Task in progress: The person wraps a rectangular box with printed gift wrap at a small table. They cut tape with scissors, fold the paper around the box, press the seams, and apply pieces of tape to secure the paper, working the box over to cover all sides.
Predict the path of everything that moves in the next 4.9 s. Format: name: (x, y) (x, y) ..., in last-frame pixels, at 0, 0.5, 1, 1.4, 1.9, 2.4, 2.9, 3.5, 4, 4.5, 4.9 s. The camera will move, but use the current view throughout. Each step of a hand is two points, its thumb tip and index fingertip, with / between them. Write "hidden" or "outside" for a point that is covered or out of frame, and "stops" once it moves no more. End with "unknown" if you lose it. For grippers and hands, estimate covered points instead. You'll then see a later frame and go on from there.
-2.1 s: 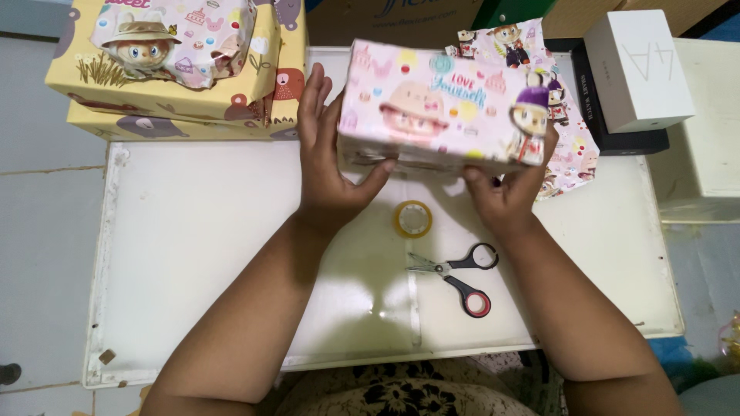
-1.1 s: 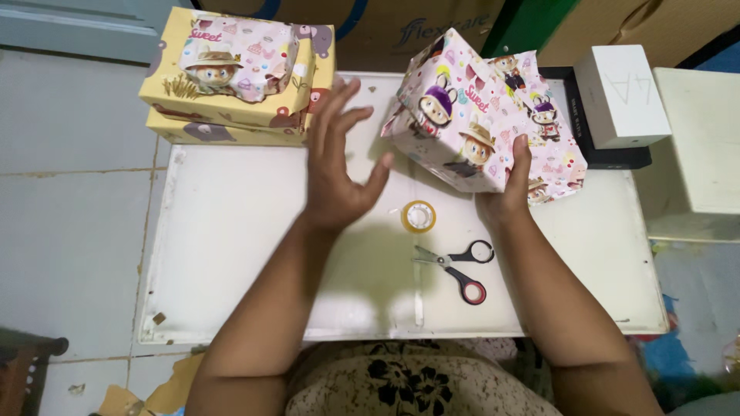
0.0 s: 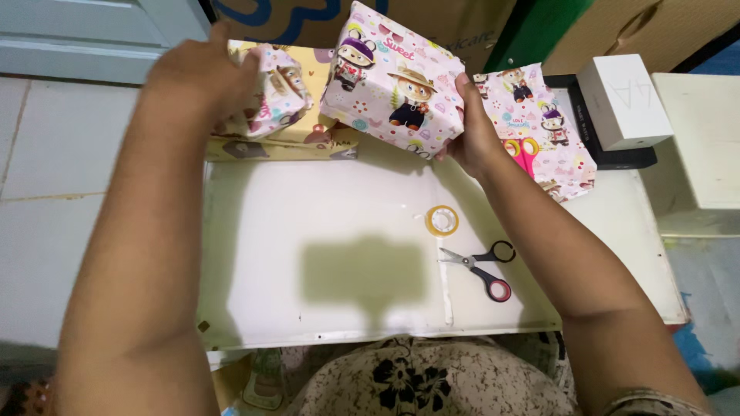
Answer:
large pink gift-wrapped box: (395, 81) (400, 78) (355, 60) (268, 64) (264, 82) (236, 84) stops
small pink wrapped gift: (268, 90) (276, 105) (188, 34) (230, 18) (267, 35) (214, 44) stops
yellowish tape roll: (442, 220) (442, 220) (442, 220) (442, 220) (442, 220) (442, 220) (436, 227) (431, 233) (457, 221) (470, 224) (484, 228)
black and red scissors: (479, 266) (479, 266) (479, 266) (479, 266) (479, 266) (479, 266) (479, 266) (512, 280) (529, 284) (539, 284) (539, 284)
left hand: (259, 65)/(223, 24) (258, 98)/(303, 29) (221, 93)/(178, 17) (239, 77)/(194, 38) (274, 75)/(238, 35) (397, 97)/(391, 24) (420, 284)/(445, 211) (465, 271)/(479, 268) (489, 267)/(514, 233) (491, 213)/(489, 172) (495, 194)/(491, 174)
right hand: (458, 56)/(411, 78) (463, 49)/(411, 76) (411, 5)/(375, 39) outside/(312, 15) outside/(303, 4) (423, 129)/(442, 101) (495, 201)/(509, 179) (523, 201)/(528, 182) (517, 202)/(517, 189) (472, 245)/(464, 233) (467, 243)/(466, 235)

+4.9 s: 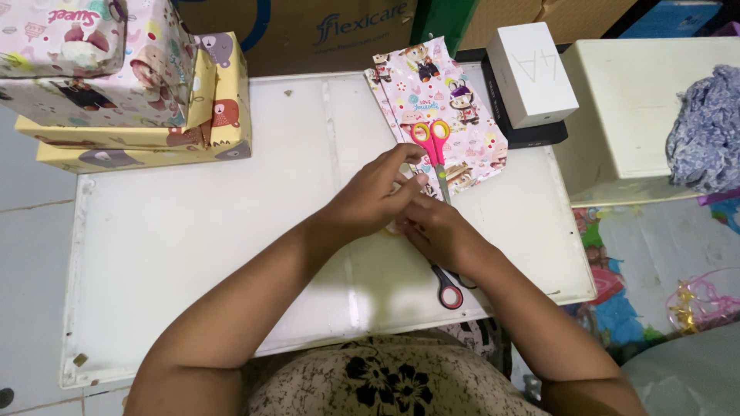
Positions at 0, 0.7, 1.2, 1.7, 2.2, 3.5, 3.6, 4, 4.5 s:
pink printed wrapping paper sheet: (442, 110) (433, 103) (401, 85) (310, 203) (316, 219) (332, 245) (315, 235) (296, 268) (302, 281)
white box marked 4A: (533, 73) (533, 73) (533, 73) (533, 73) (534, 72) (393, 143) (376, 167) (337, 203) (330, 221)
left hand: (421, 180)/(420, 158) (417, 124)/(412, 82) (377, 90)/(383, 66) (284, 184)/(289, 164) (334, 304)/(338, 247) (289, 238)/(295, 220) (270, 242)/(274, 226) (239, 270)/(219, 260) (322, 272)/(290, 204)
right hand: (403, 230)/(401, 223) (423, 192)/(426, 167) (430, 182)/(440, 170) (459, 160)/(480, 135) (507, 92)/(589, 45) (425, 186)/(450, 138) (403, 209)/(428, 158) (367, 245)/(396, 180) (373, 248)/(399, 189)

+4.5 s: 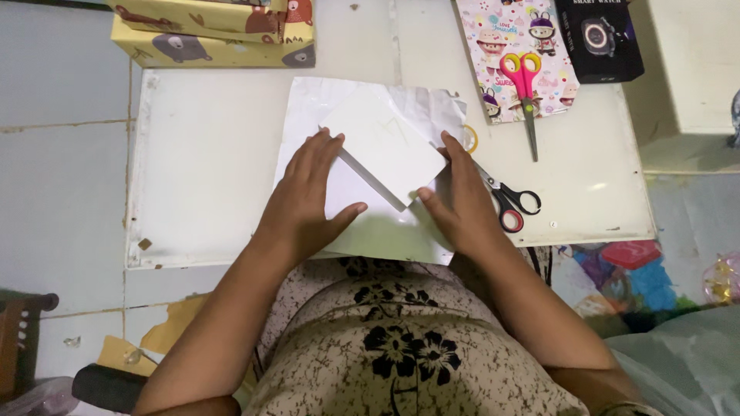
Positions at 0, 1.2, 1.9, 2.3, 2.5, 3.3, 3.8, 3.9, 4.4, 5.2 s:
yellowish tape roll: (467, 139) (467, 139) (467, 139) (467, 139) (467, 139) (467, 139) (467, 139) (467, 139) (481, 118) (453, 60)
pink printed wrapping paper sheet: (368, 191) (368, 191) (368, 191) (368, 191) (381, 168) (403, 166) (404, 166) (405, 165) (414, 161) (409, 127)
white box marked 4A: (384, 148) (397, 155) (391, 157) (390, 155) (388, 155) (395, 153) (400, 154) (396, 109) stops
left hand: (362, 209)/(338, 136) (381, 246)/(375, 142) (383, 228)/(374, 147) (368, 191)/(357, 126) (279, 157)/(292, 116) (359, 177)/(352, 121) (380, 195)/(368, 120) (379, 196)/(368, 120) (381, 190)/(367, 115) (394, 129)/(390, 67)
right hand: (414, 192)/(446, 133) (438, 182)/(454, 143) (429, 189)/(425, 151) (426, 170)/(438, 125) (410, 188)/(415, 132) (402, 199)/(398, 143) (400, 202)/(397, 144) (408, 196)/(411, 138) (478, 145)/(477, 128) (457, 90)/(460, 80)

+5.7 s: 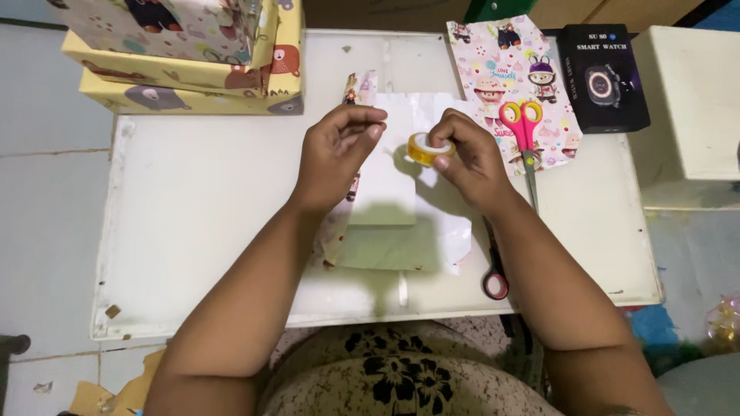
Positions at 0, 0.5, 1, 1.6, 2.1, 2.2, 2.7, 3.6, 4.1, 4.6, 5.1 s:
yellowish tape roll: (429, 149) (431, 160) (432, 152) (432, 145) (404, 102) (407, 97) (419, 88) (457, 133) stops
black and red scissors: (494, 263) (494, 263) (494, 263) (494, 263) (494, 263) (500, 257) (534, 228) (407, 205) (407, 200) stops
left hand: (379, 131)/(383, 117) (389, 156)/(390, 149) (389, 158)/(388, 158) (386, 156)/(379, 159) (352, 123)/(352, 126) (353, 120)/(352, 123) (360, 117)/(359, 120) (390, 145)/(390, 150) unknown
right hand: (433, 160)/(436, 151) (438, 173)/(438, 165) (431, 166)/(439, 156) (429, 156)/(436, 140) (513, 248)/(540, 241) (508, 271)/(539, 264) (536, 243)/(540, 238) (450, 214)/(410, 222) (441, 215)/(411, 222) (437, 214)/(413, 222) (422, 215)/(416, 225)

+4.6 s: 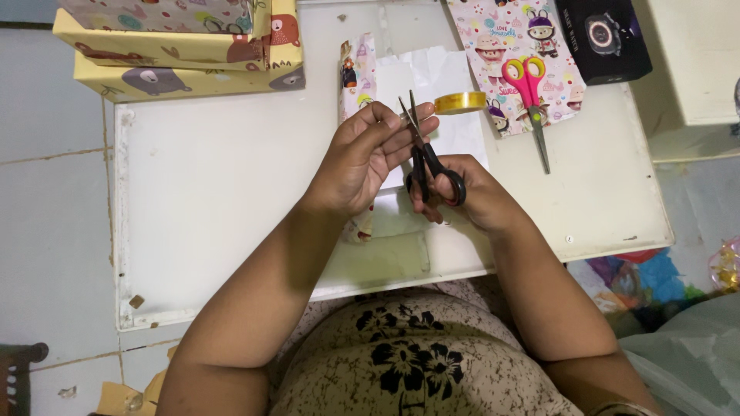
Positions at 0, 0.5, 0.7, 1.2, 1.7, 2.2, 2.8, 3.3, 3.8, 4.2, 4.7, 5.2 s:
yellowish tape roll: (459, 103) (459, 102) (453, 98) (448, 96) (458, 114) (503, 123) hidden hidden (511, 133) stops
black and red scissors: (425, 155) (422, 156) (421, 157) (528, 130) (516, 147) (535, 156) stops
white box marked 4A: (392, 92) (392, 92) (392, 92) (392, 92) (392, 92) (392, 92) (392, 92) (392, 92) (389, 130) (386, 134) (389, 134) (395, 133)
left hand: (394, 118)/(392, 125) (393, 119)/(391, 124) (391, 118)/(389, 123) (385, 113)/(385, 120) (402, 125)/(400, 126) (414, 130)/(411, 131) (415, 139)/(414, 134) (318, 89)/(322, 65) (322, 93)/(282, 65) (341, 142)/(302, 95) (354, 148)/(353, 105) (358, 166)/(360, 101)
right hand: (446, 181)/(419, 194) (429, 185)/(422, 198) (433, 185)/(423, 199) (518, 158)/(544, 156) (500, 173)/(526, 142) (496, 146)/(510, 127) (432, 144)/(436, 127) (454, 102)/(463, 102) (412, 161)/(411, 87) (398, 181)/(402, 94) (393, 182)/(407, 88) (409, 106)/(421, 38)

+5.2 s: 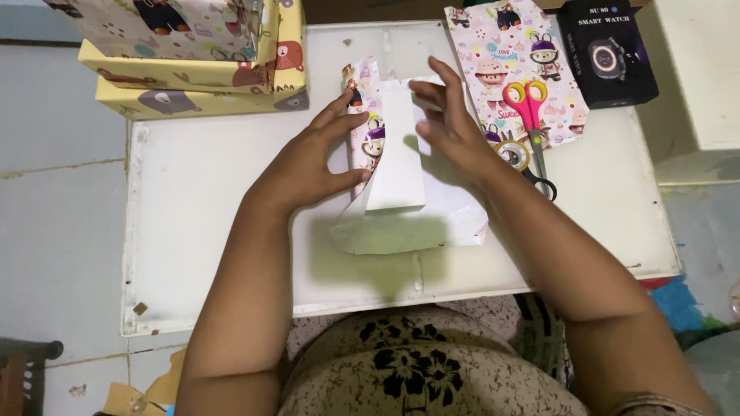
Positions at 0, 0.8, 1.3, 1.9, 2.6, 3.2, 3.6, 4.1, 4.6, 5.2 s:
left hand: (363, 182)/(367, 119) (372, 180)/(372, 119) (371, 177)/(372, 116) (371, 187)/(371, 114) (386, 226)/(365, 113) (386, 208)/(364, 113) (387, 211)/(367, 114) (390, 215)/(374, 116) (392, 207)/(390, 123) (395, 219)/(394, 118)
right hand: (414, 124)/(429, 58) (374, 74)/(371, 45) (389, 119)/(398, 41) (395, 251)/(400, 155) (403, 240)/(416, 138) (412, 135)/(438, 76) (389, 100)/(403, 45) (390, 103)/(402, 50) (437, 69)/(451, 41) (409, 189)/(411, 185)

